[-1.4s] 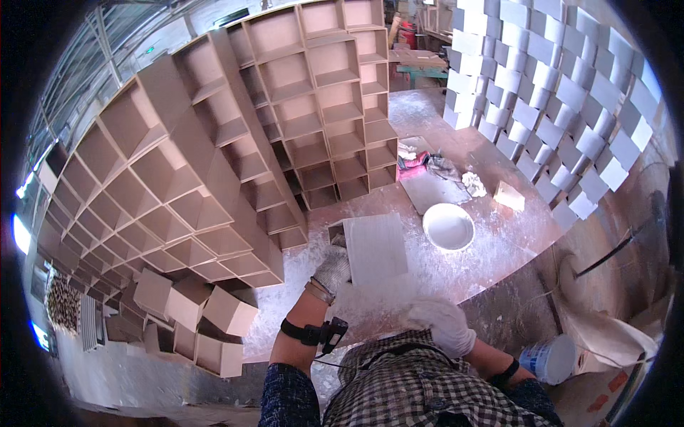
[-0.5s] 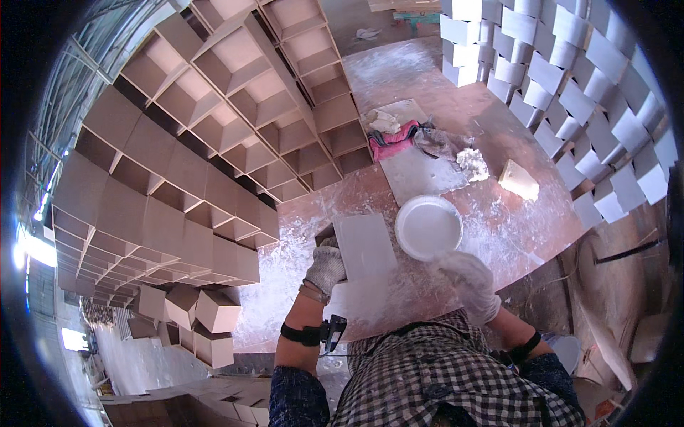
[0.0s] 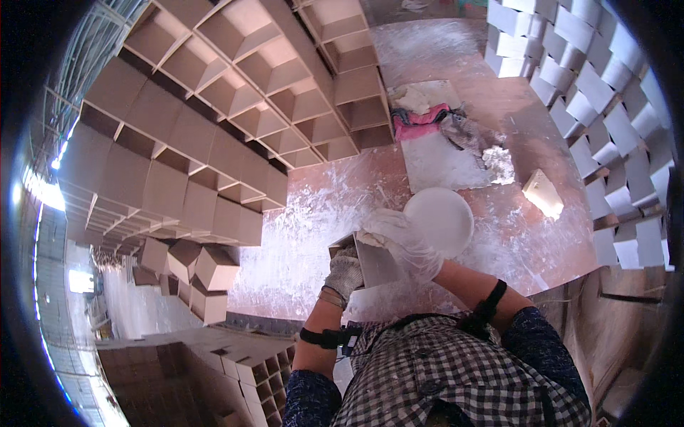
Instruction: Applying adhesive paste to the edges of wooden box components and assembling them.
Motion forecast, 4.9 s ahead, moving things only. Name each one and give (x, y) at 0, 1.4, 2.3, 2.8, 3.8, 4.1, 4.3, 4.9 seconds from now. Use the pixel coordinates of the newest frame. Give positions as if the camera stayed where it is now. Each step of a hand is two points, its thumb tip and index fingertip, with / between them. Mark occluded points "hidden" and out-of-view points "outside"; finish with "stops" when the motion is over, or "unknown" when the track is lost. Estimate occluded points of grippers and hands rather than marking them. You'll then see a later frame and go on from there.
small paste-soaked rag: (371, 238) (489, 240) stops
larger stained cream cloth: (497, 164) (499, 164) (385, 261) (380, 294) (361, 290) (355, 281) (381, 312) (402, 322)
right hand: (379, 238)/(370, 228) (494, 198)/(504, 181) (410, 280)/(391, 259) (393, 305)/(380, 284) (369, 300)/(361, 280) (370, 298)/(358, 278) (398, 316)/(391, 296) (409, 335)/(405, 316)

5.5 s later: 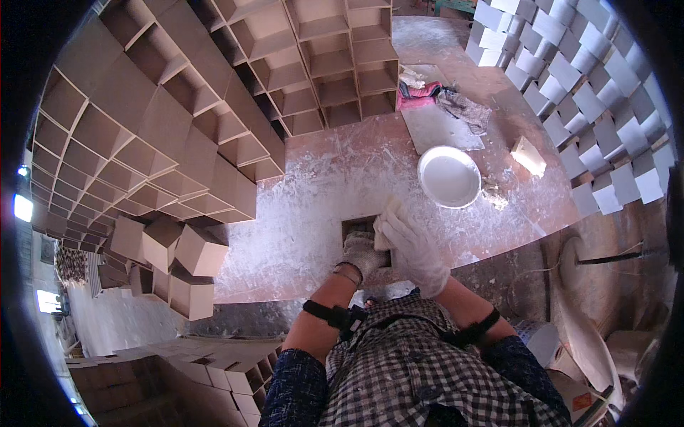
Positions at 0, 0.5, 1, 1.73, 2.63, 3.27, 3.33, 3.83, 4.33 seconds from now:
white-coated wooden box: (368, 235) (384, 234) (373, 252) (376, 245) (378, 243) (383, 235) (380, 234) (383, 239) (383, 242)
larger stained cream cloth: (386, 224) (415, 219) (445, 259) (396, 261) (396, 234) (387, 248) (377, 233) (401, 235) (429, 255)
left hand: (381, 252)/(380, 237) (393, 253)/(388, 234) (366, 267)/(369, 253) (380, 257)/(383, 243) (399, 260)/(393, 236) (402, 261)/(399, 238) (404, 261)/(400, 236) (406, 248)/(401, 230) (383, 231)/(391, 229)
right hand: (395, 248)/(381, 225) (424, 242)/(412, 221) (448, 278)/(445, 257) (403, 278)/(390, 262) (403, 250)/(390, 232) (391, 267)/(379, 247) (383, 244)/(370, 223) (407, 256)/(398, 236) (431, 281)/(426, 258)

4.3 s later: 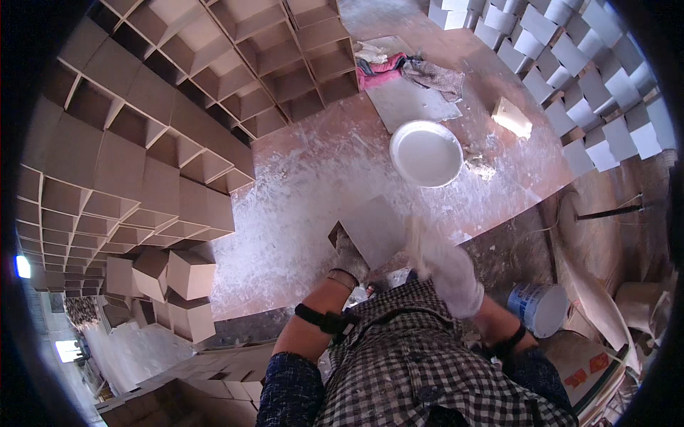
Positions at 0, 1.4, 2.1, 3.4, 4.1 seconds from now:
larger stained cream cloth: (417, 246) (393, 243) (383, 229) (387, 204) (395, 221)
left hand: (367, 221)/(378, 216) (368, 236)/(368, 222) (367, 228)/(370, 221) (369, 222)/(373, 218) (364, 230)/(363, 221)
right hand: (423, 272)/(414, 249) (399, 254)/(388, 236) (390, 251)/(376, 230) (396, 217)/(387, 200) (404, 238)/(387, 219)

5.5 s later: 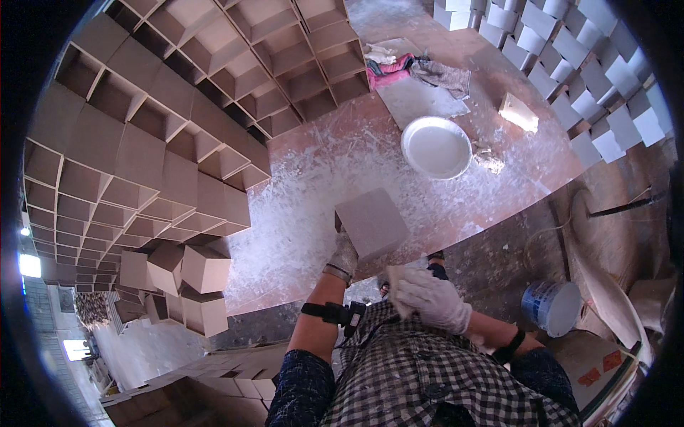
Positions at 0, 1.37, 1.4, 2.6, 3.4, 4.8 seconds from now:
white-coated wooden box: (371, 224) (373, 234) (375, 234) (381, 222) (377, 227) (339, 241)
larger stained cream cloth: (400, 288) (390, 219) (388, 209) (394, 243) (379, 198) (383, 225)
left hand: (350, 224)/(363, 222) (382, 243)/(383, 230) (384, 244)/(384, 232) (406, 246)/(401, 224) (393, 230)/(388, 217) (347, 235)/(349, 220)
right hand: (412, 307)/(397, 293) (401, 237)/(388, 217) (398, 228)/(386, 208) (400, 266)/(387, 243) (394, 212)/(375, 193) (390, 243)/(378, 224)

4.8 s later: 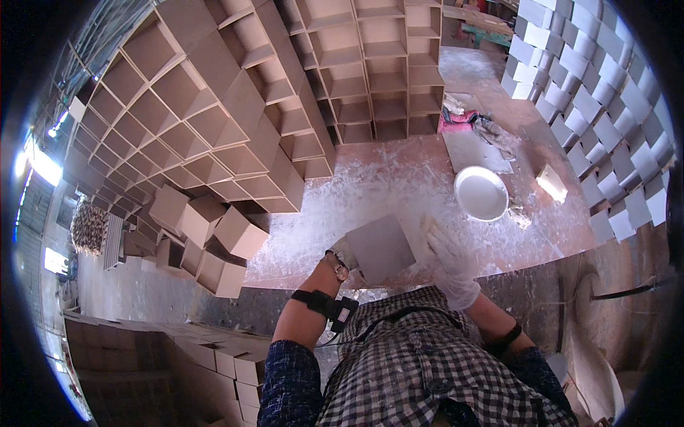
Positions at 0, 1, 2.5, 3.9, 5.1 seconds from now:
white-coated wooden box: (378, 248) (394, 232) (388, 236) (524, 106) (531, 100)
larger stained cream cloth: (430, 237) (418, 237) (415, 216) (579, 216) hidden
left hand: (388, 244)/(392, 233) (412, 245)/(411, 223) (390, 241)/(395, 231) (521, 116)/(521, 114) (531, 114)/(530, 112)
right hand: (431, 254)/(427, 234) (412, 255)/(405, 246) (418, 234)/(409, 216) (572, 234)/(566, 232) unknown

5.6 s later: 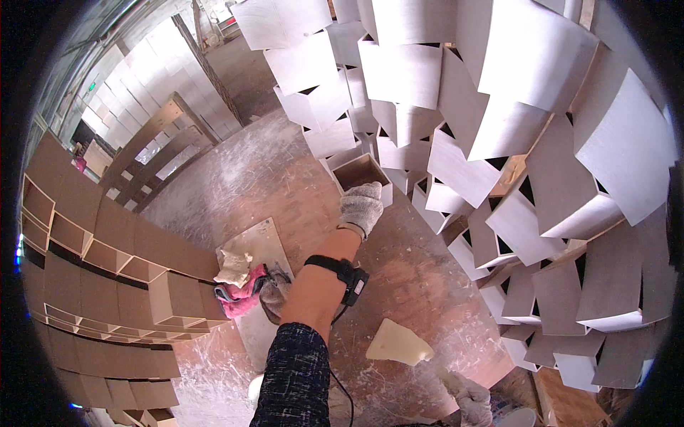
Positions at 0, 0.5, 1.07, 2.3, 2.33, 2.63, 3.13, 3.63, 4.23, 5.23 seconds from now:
white-coated wooden box: (362, 180) (360, 206) stops
larger stained cream cloth: hidden (425, 391) (357, 369) (357, 393) stops
left hand: (374, 197)/(374, 192) (374, 273)/(369, 263) outside unknown

